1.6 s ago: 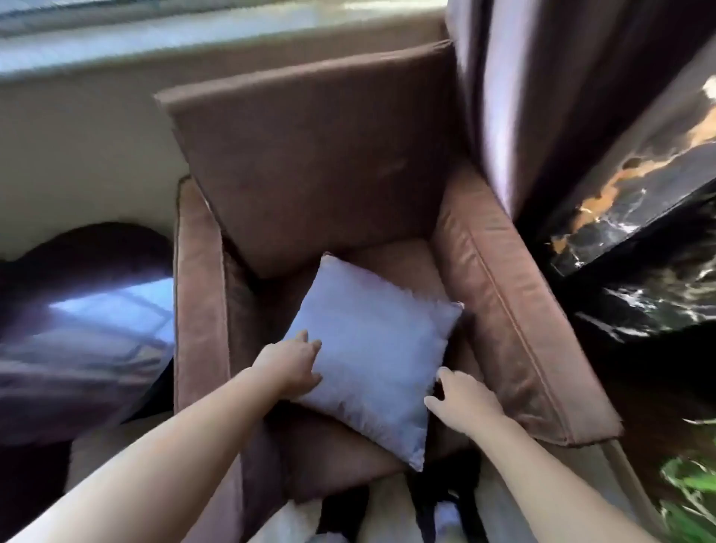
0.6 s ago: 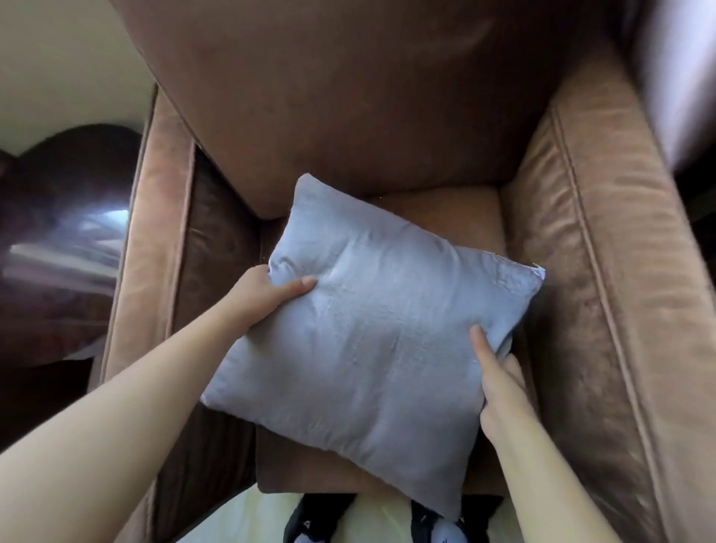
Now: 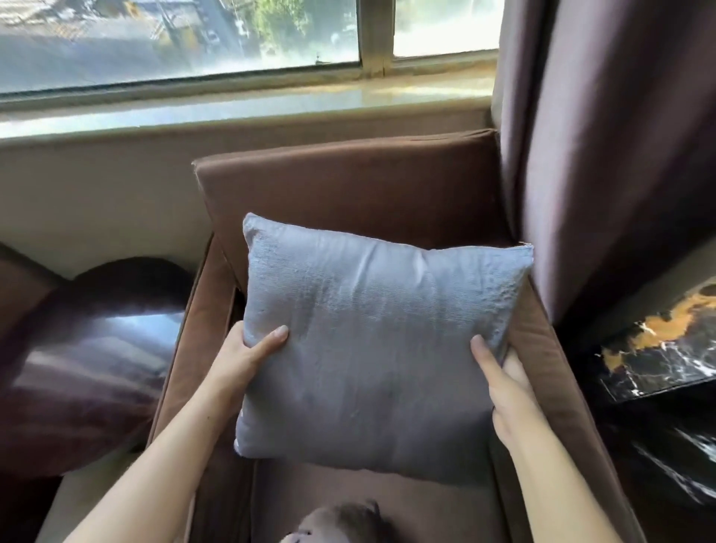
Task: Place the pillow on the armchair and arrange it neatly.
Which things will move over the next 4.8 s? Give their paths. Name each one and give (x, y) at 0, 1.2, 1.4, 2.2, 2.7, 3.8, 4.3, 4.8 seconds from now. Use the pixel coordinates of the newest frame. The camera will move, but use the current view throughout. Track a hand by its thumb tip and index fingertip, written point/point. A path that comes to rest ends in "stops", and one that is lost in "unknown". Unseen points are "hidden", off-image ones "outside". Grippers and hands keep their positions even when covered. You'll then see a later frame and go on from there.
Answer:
gray square pillow: (378, 353) (346, 331) (344, 330) (344, 331) (343, 334) (355, 318) (356, 321) (346, 315)
left hand: (292, 334)/(288, 325) (293, 329)/(285, 316) (297, 325)/(290, 316) (302, 285)/(299, 277) (296, 279)/(282, 287) (321, 264)/(294, 266) (322, 264)/(297, 264) (284, 284)/(254, 275)
right hand: (474, 334)/(481, 314) (410, 285)/(428, 291) (399, 292)/(417, 295) (359, 277)/(367, 271) (394, 279)/(406, 281) (399, 255)/(422, 255) (397, 258)/(418, 250) (296, 276)/(313, 265)

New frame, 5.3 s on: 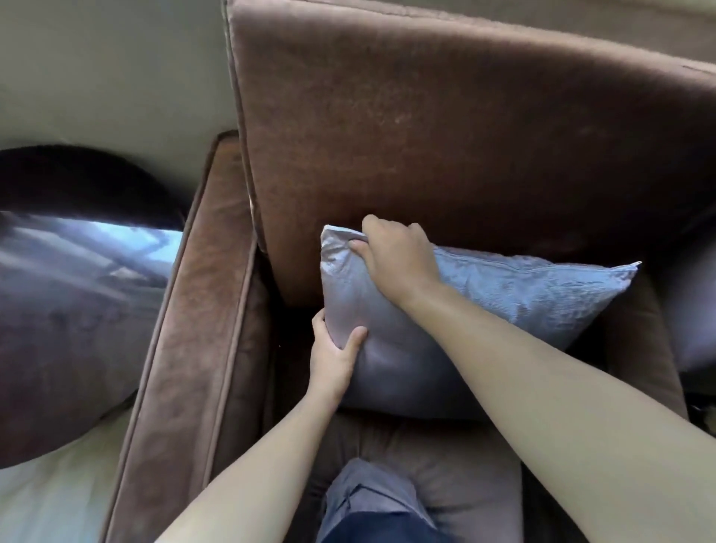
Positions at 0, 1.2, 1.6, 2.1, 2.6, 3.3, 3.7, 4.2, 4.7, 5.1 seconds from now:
gray square pillow: (431, 330) (422, 320) (429, 326) (439, 342) (454, 352) (472, 350) (462, 336) (450, 319) (451, 324) (442, 317)
left hand: (368, 325)/(336, 308) (359, 397)/(328, 377) (357, 402)/(325, 361) (375, 321)/(318, 257) (507, 320)/(516, 244) (594, 287)/(564, 269) (570, 268)/(560, 260) (571, 260)/(560, 254) (562, 260)/(554, 254) (563, 261)/(548, 257)
right hand: (353, 237)/(372, 245) (355, 237)/(370, 243) (353, 243)/(372, 249) (419, 286)/(439, 261) (551, 291)/(568, 260) (571, 294)/(551, 289) (525, 329)/(518, 329) (505, 364)/(507, 367) (523, 374)/(507, 380) (515, 381)/(504, 397)

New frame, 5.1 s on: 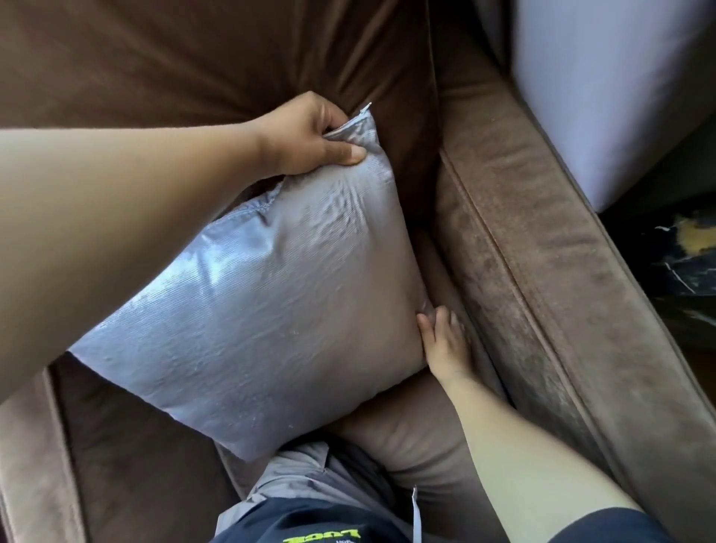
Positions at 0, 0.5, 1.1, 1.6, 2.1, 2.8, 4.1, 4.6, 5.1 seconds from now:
gray square pillow: (274, 302) (269, 352) (243, 364) (245, 368) (258, 365) (219, 422) (239, 360) (217, 374) (215, 360)
left hand: (361, 157)/(342, 164) (352, 187)/(348, 172) (167, 301)/(148, 289) (157, 303)/(128, 308) (56, 335)/(62, 329) outside/(0, 407) (17, 313)/(15, 319) (39, 357)/(35, 344) (198, 413)/(205, 398)
right hand: (421, 313)/(433, 328) (414, 280)/(418, 266) (170, 281)/(219, 263) (275, 235)/(333, 205) (369, 174)/(375, 165) (399, 217)/(416, 251) (374, 142)/(367, 137) (322, 181)/(321, 143) (31, 347)/(53, 320)

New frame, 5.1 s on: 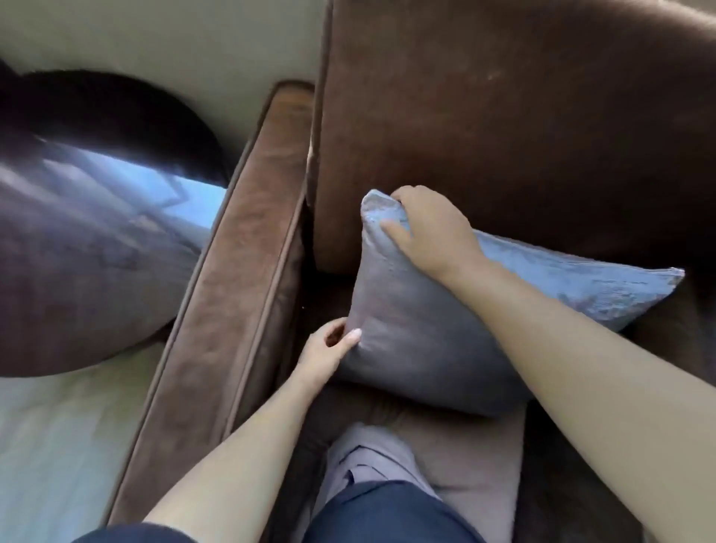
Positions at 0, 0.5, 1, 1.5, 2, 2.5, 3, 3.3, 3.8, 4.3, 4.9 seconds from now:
gray square pillow: (459, 313) (451, 305) (447, 303) (449, 301) (463, 315) (483, 333) (488, 339) (518, 349) (473, 299) (480, 291) (472, 300)
left hand: (362, 333)/(357, 325) (322, 384)/(325, 365) (325, 387)/(319, 385) (322, 381)/(316, 382) (343, 362)/(328, 334) (424, 219)/(418, 177) (621, 291)/(616, 252) (660, 304)/(638, 287) (632, 259)/(626, 266) (629, 256)/(607, 257) (618, 259)/(595, 259)
right hand: (386, 219)/(395, 210) (397, 204)/(409, 218) (401, 196)/(412, 210) (402, 200)/(408, 212) (403, 218)/(412, 209) (539, 279)/(564, 246) (612, 338)/(653, 327) (577, 399)/(575, 393) (514, 417)/(511, 404) (510, 402)/(518, 412) (506, 424)/(498, 426)

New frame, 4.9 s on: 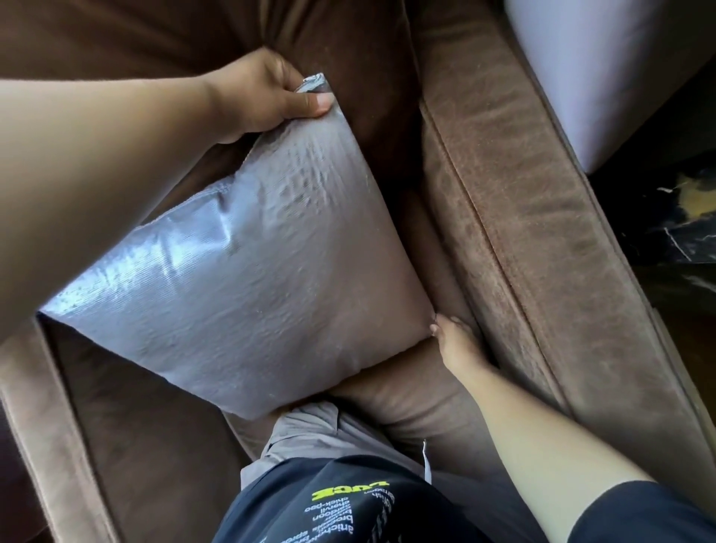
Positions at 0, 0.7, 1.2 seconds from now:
gray square pillow: (255, 269) (275, 315) (208, 361)
left hand: (336, 106)/(319, 127) (339, 103)/(298, 145) (128, 281)/(119, 245)
right hand: (435, 327)/(433, 332) (442, 322)/(455, 309) (113, 286)/(123, 237)

